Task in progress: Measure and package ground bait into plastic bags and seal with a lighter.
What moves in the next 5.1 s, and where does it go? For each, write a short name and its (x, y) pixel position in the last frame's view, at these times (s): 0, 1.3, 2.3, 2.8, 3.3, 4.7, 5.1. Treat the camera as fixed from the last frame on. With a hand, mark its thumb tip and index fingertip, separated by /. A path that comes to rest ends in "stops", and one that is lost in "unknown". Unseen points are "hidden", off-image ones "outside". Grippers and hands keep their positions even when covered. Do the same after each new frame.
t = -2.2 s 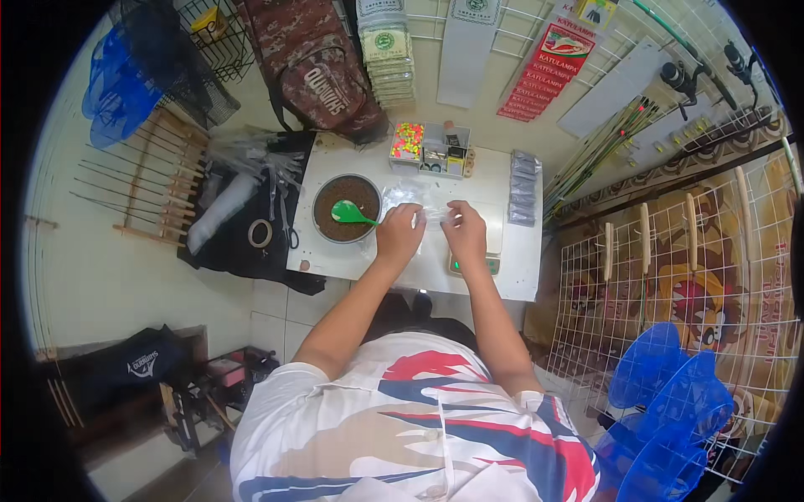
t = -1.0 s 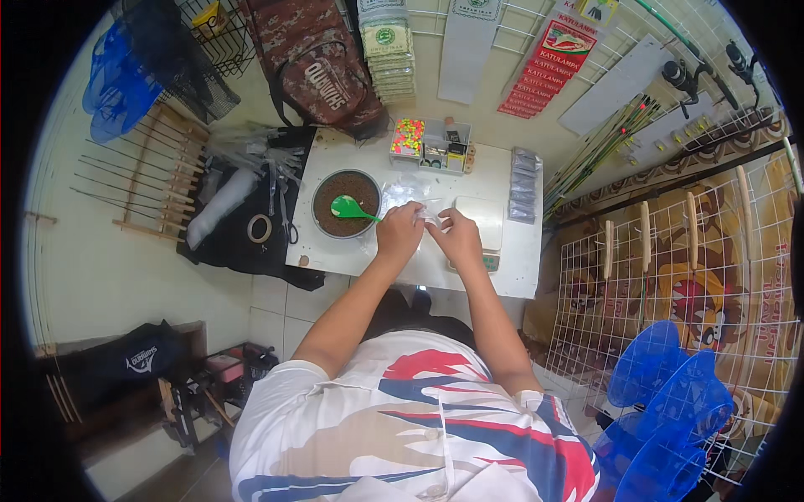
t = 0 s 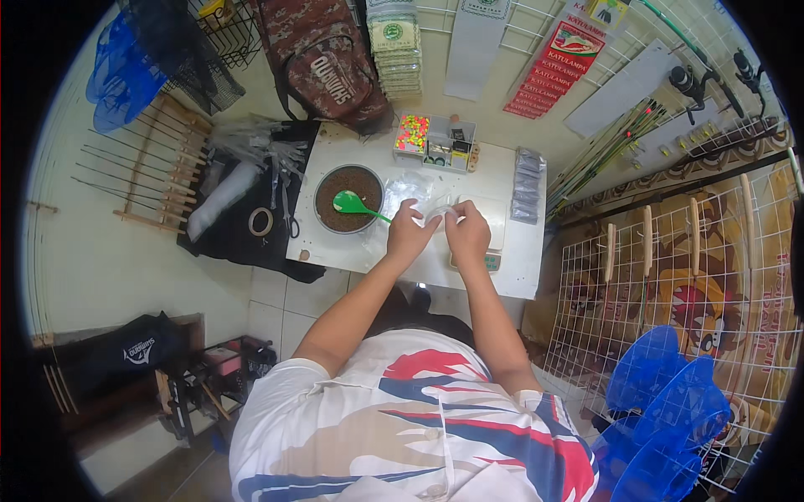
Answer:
small clear plastic bag: (436, 213) (442, 226) (437, 212) (426, 222) (377, 221) (319, 226) (311, 223)
green plastic scoop: (350, 203) (350, 203) (350, 203) (350, 203) (350, 203) (369, 183) (364, 182)
left hand: (439, 222)/(415, 200) (420, 216)/(430, 218) (437, 231)/(410, 188) (433, 239)/(424, 202) (400, 230)/(378, 205) (337, 227)/(311, 211) (329, 228)/(303, 209)
right hand: (449, 216)/(456, 211) (452, 220)/(452, 212) (447, 218)/(447, 218) (442, 217)/(439, 221) (415, 208)/(413, 212) (387, 193)/(395, 188) (382, 188)/(386, 185)

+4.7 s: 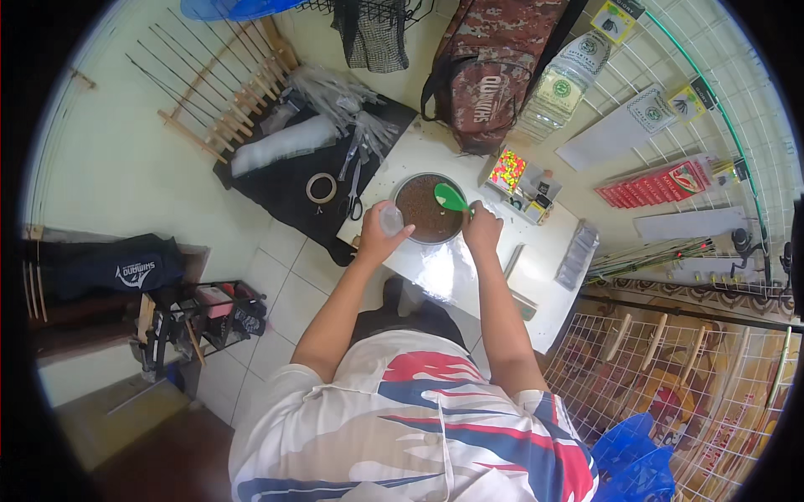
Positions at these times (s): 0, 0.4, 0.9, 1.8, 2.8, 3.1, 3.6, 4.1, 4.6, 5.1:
small clear plastic bag: (391, 221) (384, 215) (374, 210) (413, 206) (417, 209) (419, 213) (419, 206) stops
green plastic scoop: (451, 198) (446, 195) (434, 205) (452, 200) (437, 209) (441, 206) (443, 204) stops
left hand: (409, 230)/(389, 202) (401, 227)/(381, 198) (390, 221)/(374, 193) (426, 228)/(417, 194) (431, 229)/(423, 197) (425, 233)/(426, 195) (426, 222)/(424, 195) stops
right hand: (464, 214)/(472, 213) (461, 209)/(465, 207) (448, 216)/(452, 217) (467, 218)/(470, 218) (456, 222)/(461, 218) (461, 219)/(465, 216) stops

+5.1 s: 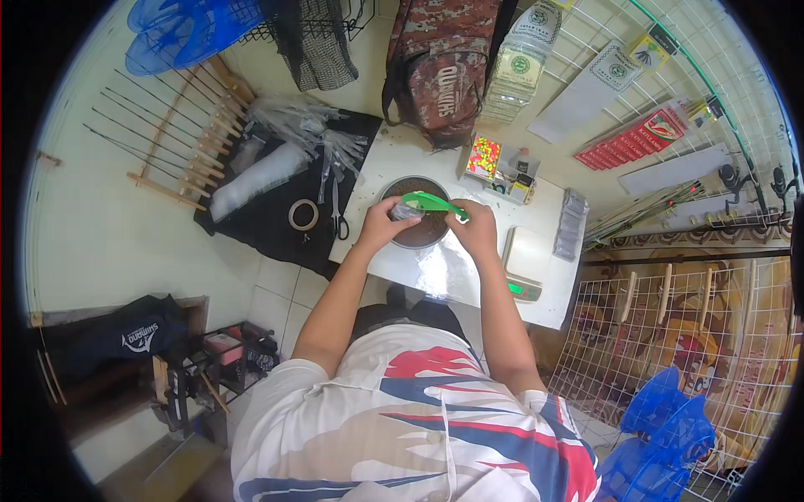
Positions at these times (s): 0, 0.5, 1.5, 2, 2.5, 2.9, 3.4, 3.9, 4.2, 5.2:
right hand: (450, 216)/(452, 206) (455, 213)/(458, 204) (426, 212)/(423, 211) (420, 217)/(422, 207) (425, 218)/(429, 204) (430, 219)/(431, 208) (428, 213)/(428, 205) (429, 213)/(429, 206) (424, 218)/(426, 208) (420, 218)/(424, 212)

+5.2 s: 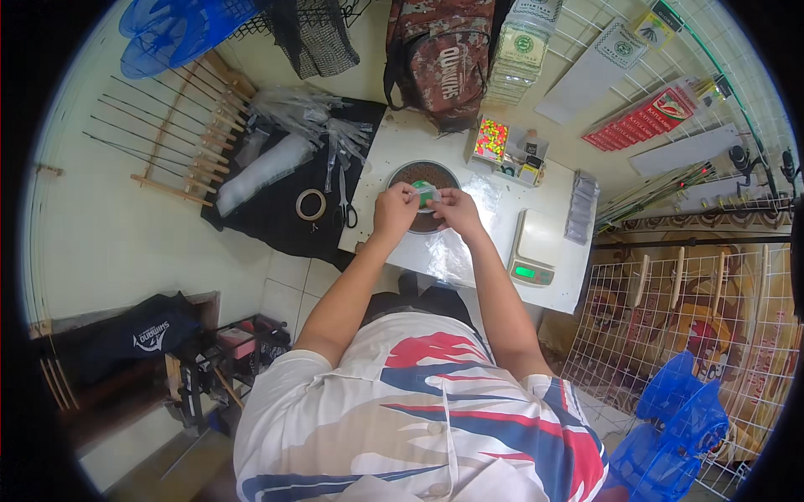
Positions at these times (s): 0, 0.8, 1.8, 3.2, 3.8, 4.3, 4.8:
small clear plastic bag: (426, 198) (426, 195) (423, 198) (418, 196) (402, 190) stops
green plastic scoop: (423, 190) (423, 190) (423, 190) (423, 190) (427, 195) (438, 187) (444, 185)
left hand: (416, 198)/(413, 194) (416, 197)/(411, 192) (412, 196)/(408, 193) (406, 195)/(399, 194) (394, 185)/(391, 189) stops
right hand: (429, 203)/(433, 197) (430, 206)/(437, 214) (429, 207)/(435, 210) (427, 197)/(434, 204) (440, 215)/(457, 219) (455, 199)/(462, 200) (467, 192)/(471, 192)

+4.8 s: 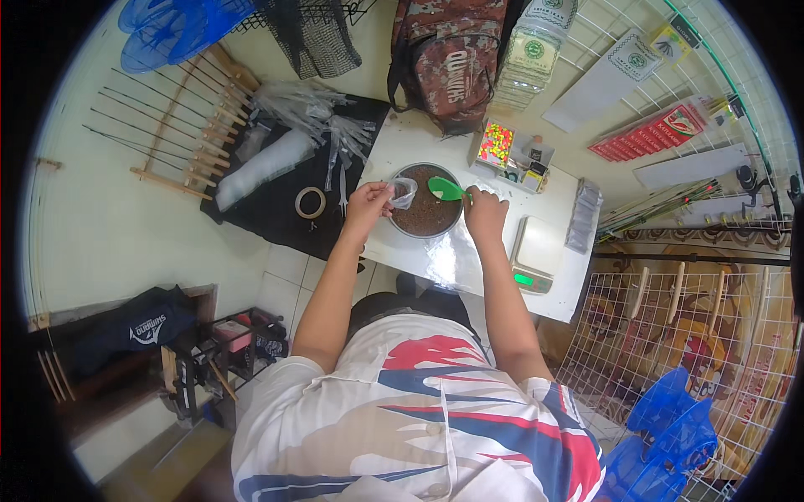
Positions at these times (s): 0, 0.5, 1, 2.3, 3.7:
green plastic scoop: (445, 190) (444, 196) (447, 189) (435, 193) (426, 192)
right hand: (467, 197)/(472, 196) (463, 200)/(469, 200) (466, 199)/(469, 200) (458, 202)/(465, 199) (434, 191)/(438, 189)

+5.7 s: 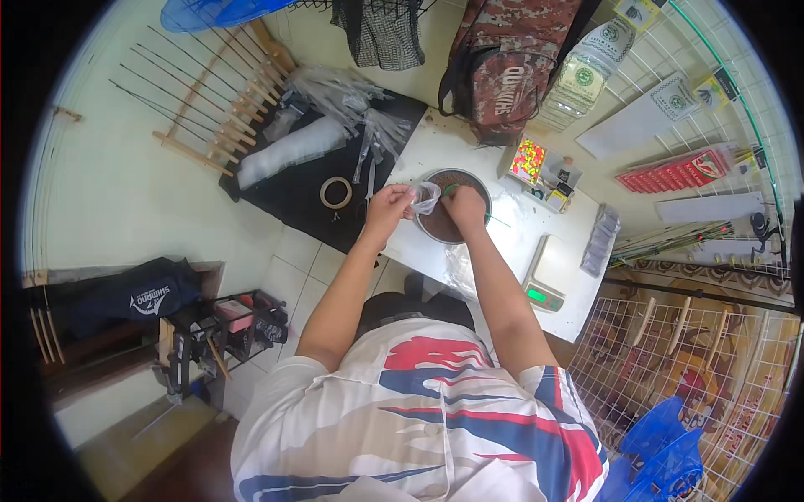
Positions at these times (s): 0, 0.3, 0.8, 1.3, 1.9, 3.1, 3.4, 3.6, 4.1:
small clear plastic bag: (425, 197) (424, 203) (430, 212) (435, 206) (433, 197) (434, 202) (436, 208) (440, 207) (449, 204)
green plastic scoop: (450, 191) (450, 191) (450, 191) (461, 199) (469, 199) (472, 193) (469, 197) (473, 195) (474, 187)
left hand: (413, 193)/(412, 192) (413, 199)/(412, 199) (421, 208)/(420, 206) (423, 201)/(423, 200) (421, 189)/(420, 190) (426, 194)/(424, 193) (427, 201)/(426, 199) (430, 200)/(430, 199) (439, 197)/(439, 195)
right hand: (445, 200)/(451, 199) (447, 237)/(444, 235) (448, 244)/(452, 244) (475, 215)/(496, 218) (479, 216)/(487, 214) (484, 207)/(488, 208) (483, 210)/(487, 210) (490, 208)/(493, 208) (495, 206)/(497, 204)

